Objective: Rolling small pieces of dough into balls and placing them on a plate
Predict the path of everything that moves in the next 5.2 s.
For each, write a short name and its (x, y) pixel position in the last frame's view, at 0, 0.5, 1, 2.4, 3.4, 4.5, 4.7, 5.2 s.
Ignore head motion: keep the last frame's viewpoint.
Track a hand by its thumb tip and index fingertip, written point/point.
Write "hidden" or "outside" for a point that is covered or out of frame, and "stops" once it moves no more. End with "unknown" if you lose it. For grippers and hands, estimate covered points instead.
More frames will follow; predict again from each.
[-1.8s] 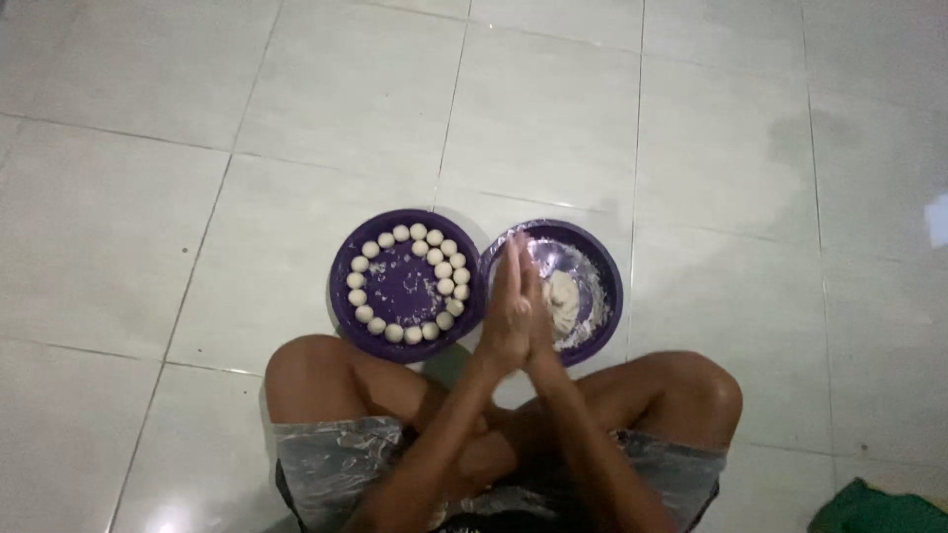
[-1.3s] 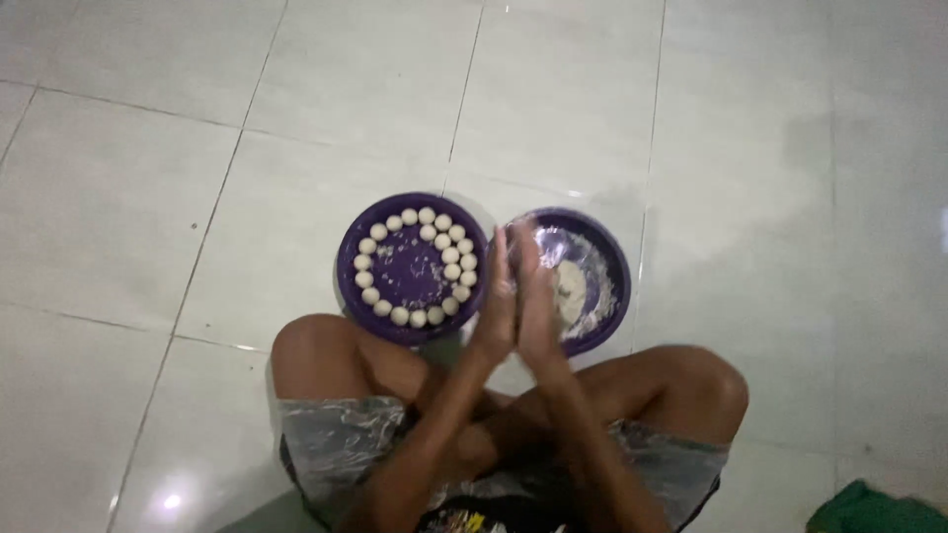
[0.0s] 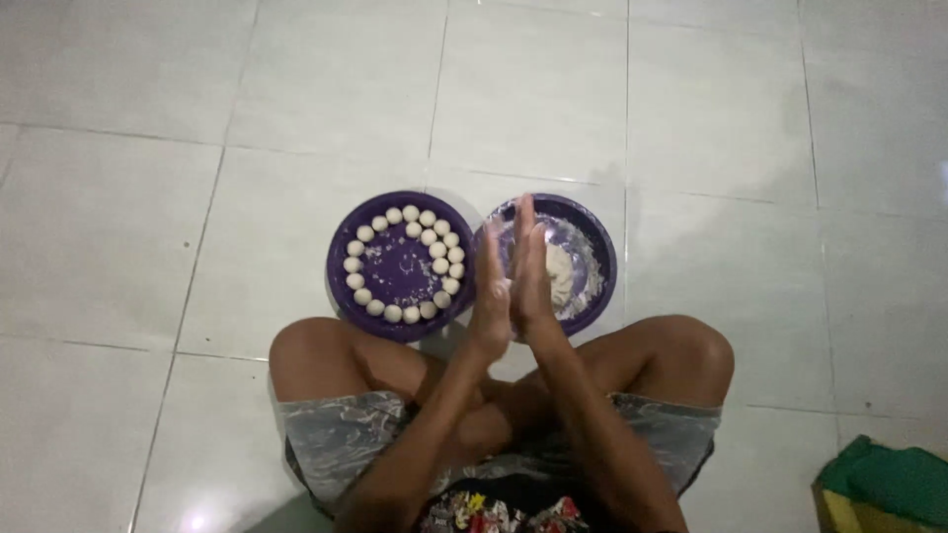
small white dough ball: (508, 287) (490, 294) (488, 300) hidden hidden hidden hidden (476, 289)
left hand: (501, 266)/(478, 214) (479, 269)/(476, 206) (457, 260)/(452, 194) (485, 252)/(469, 214) (477, 247)/(467, 204) (473, 260)/(463, 216) (478, 264)/(471, 212) (470, 242)/(454, 199)
right hand: (541, 227)/(526, 191) (527, 252)/(503, 219) (519, 252)/(494, 218) (500, 243)/(482, 218) (506, 244)/(481, 218) (506, 248)/(485, 219) (496, 246)/(477, 223) (511, 247)/(479, 220)

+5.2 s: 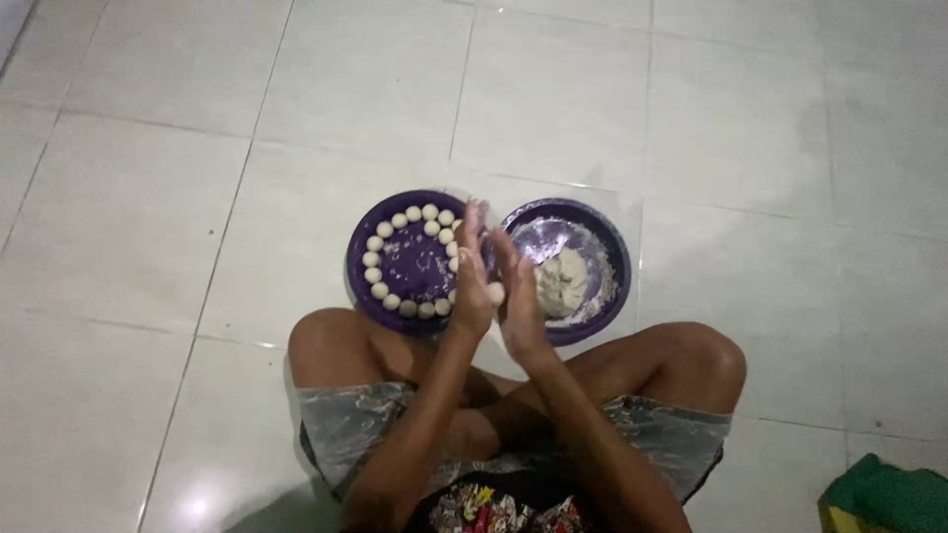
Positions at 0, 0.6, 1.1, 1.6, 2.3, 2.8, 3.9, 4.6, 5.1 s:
small white dough ball: (495, 293) (492, 304) (478, 303) (466, 301) (432, 276) (480, 277) (477, 307) (452, 288) (440, 278)
left hand: (490, 247)/(476, 205) (490, 261)/(476, 222) (482, 278)/(466, 222) (439, 256)/(444, 207) (424, 265)/(439, 263) (478, 285)/(473, 238) (446, 259)/(447, 209) (465, 279)/(465, 247) (450, 280)/(440, 260)
right hand: (531, 253)/(500, 226) (513, 269)/(497, 239) (515, 247)/(503, 224) (484, 280)/(470, 253) (544, 231)/(520, 214) (491, 252)/(472, 243) (500, 266)/(483, 236) (477, 272)/(473, 250) (515, 212)/(503, 195)

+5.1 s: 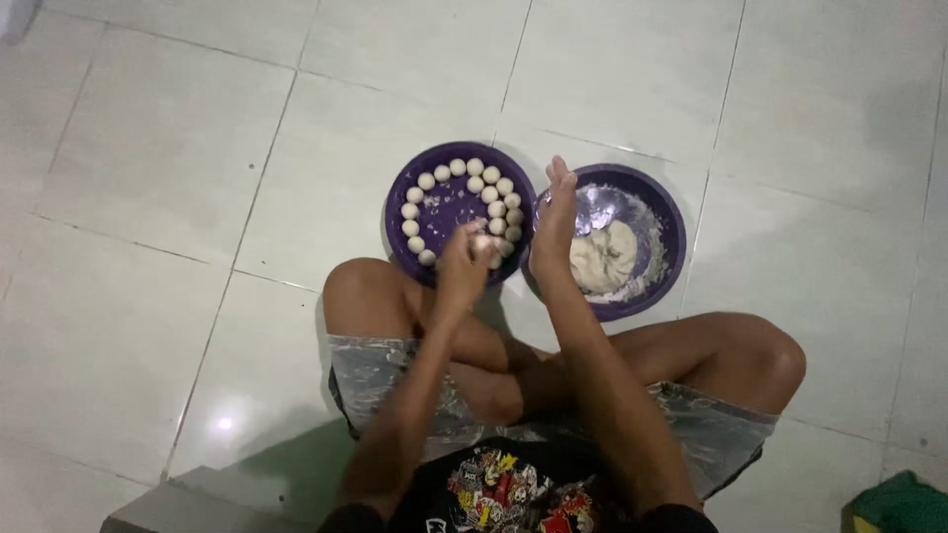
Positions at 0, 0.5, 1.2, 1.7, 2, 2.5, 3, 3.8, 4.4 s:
small white dough piece: hidden hidden hidden (576, 254) (567, 233) (540, 232) (542, 239) (558, 239) (555, 225)
left hand: (491, 246)/(482, 224) (476, 239)/(479, 224) (583, 264)/(576, 232) (578, 263)/(580, 255) (567, 241)/(573, 233) (538, 220)/(548, 219) (535, 221)/(548, 225) (552, 224)/(565, 222) (548, 221)/(558, 204)
right hand: (574, 181)/(559, 160) (571, 205)/(557, 187) (592, 273)/(590, 245) (592, 262)/(585, 247) (582, 260)/(584, 246) (563, 264)/(567, 257) (583, 232)/(581, 230) (569, 238)/(568, 221) (567, 235)/(567, 220)

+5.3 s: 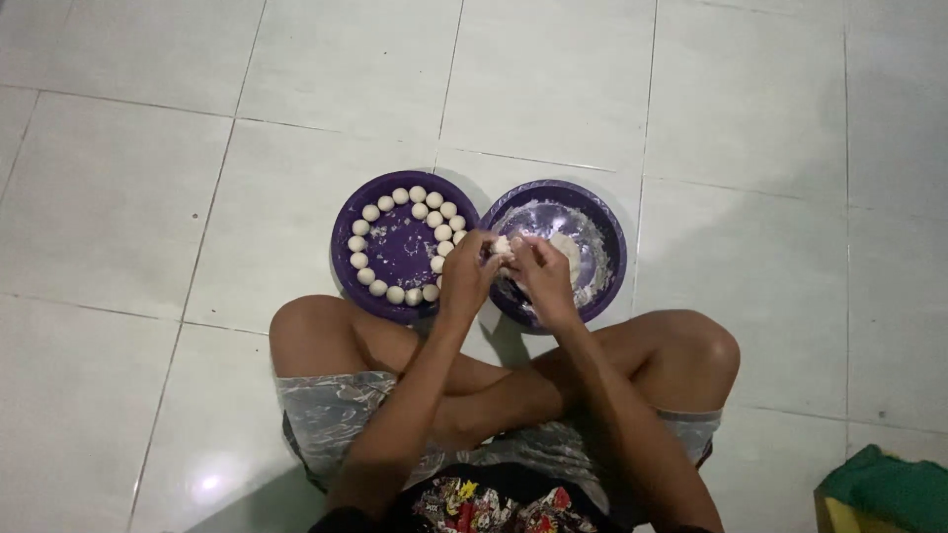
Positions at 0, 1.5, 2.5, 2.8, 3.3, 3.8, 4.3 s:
small white dough piece: (502, 247) (480, 270) (481, 249) (479, 251) (471, 246) (466, 248) (477, 242)
left hand: (505, 253)/(496, 230) (510, 249)/(509, 212) (476, 247)/(488, 233) (473, 247)/(485, 245) (472, 242)/(485, 240) (460, 241)/(476, 245) (482, 240)/(486, 228)
right hand: (514, 243)/(513, 231) (514, 220)/(489, 196) (533, 273)/(538, 266) (489, 245)/(484, 237) (473, 247)/(473, 240) (507, 233)/(506, 225) (512, 234)/(513, 224)

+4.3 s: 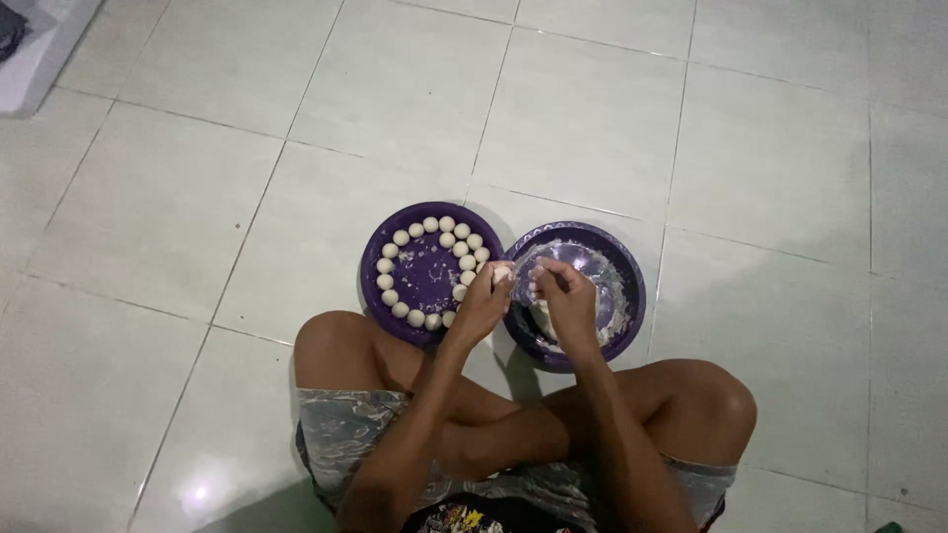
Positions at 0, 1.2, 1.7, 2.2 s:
small white dough piece: (502, 275) (510, 279) (497, 276) (534, 277)
left hand: (507, 274)/(512, 263) (497, 264)/(512, 269) (501, 277)/(511, 275) (523, 275)/(536, 262)
right hand: (538, 272)/(539, 262) (515, 283)/(522, 270) (525, 270)/(527, 265) (557, 261)/(536, 257)

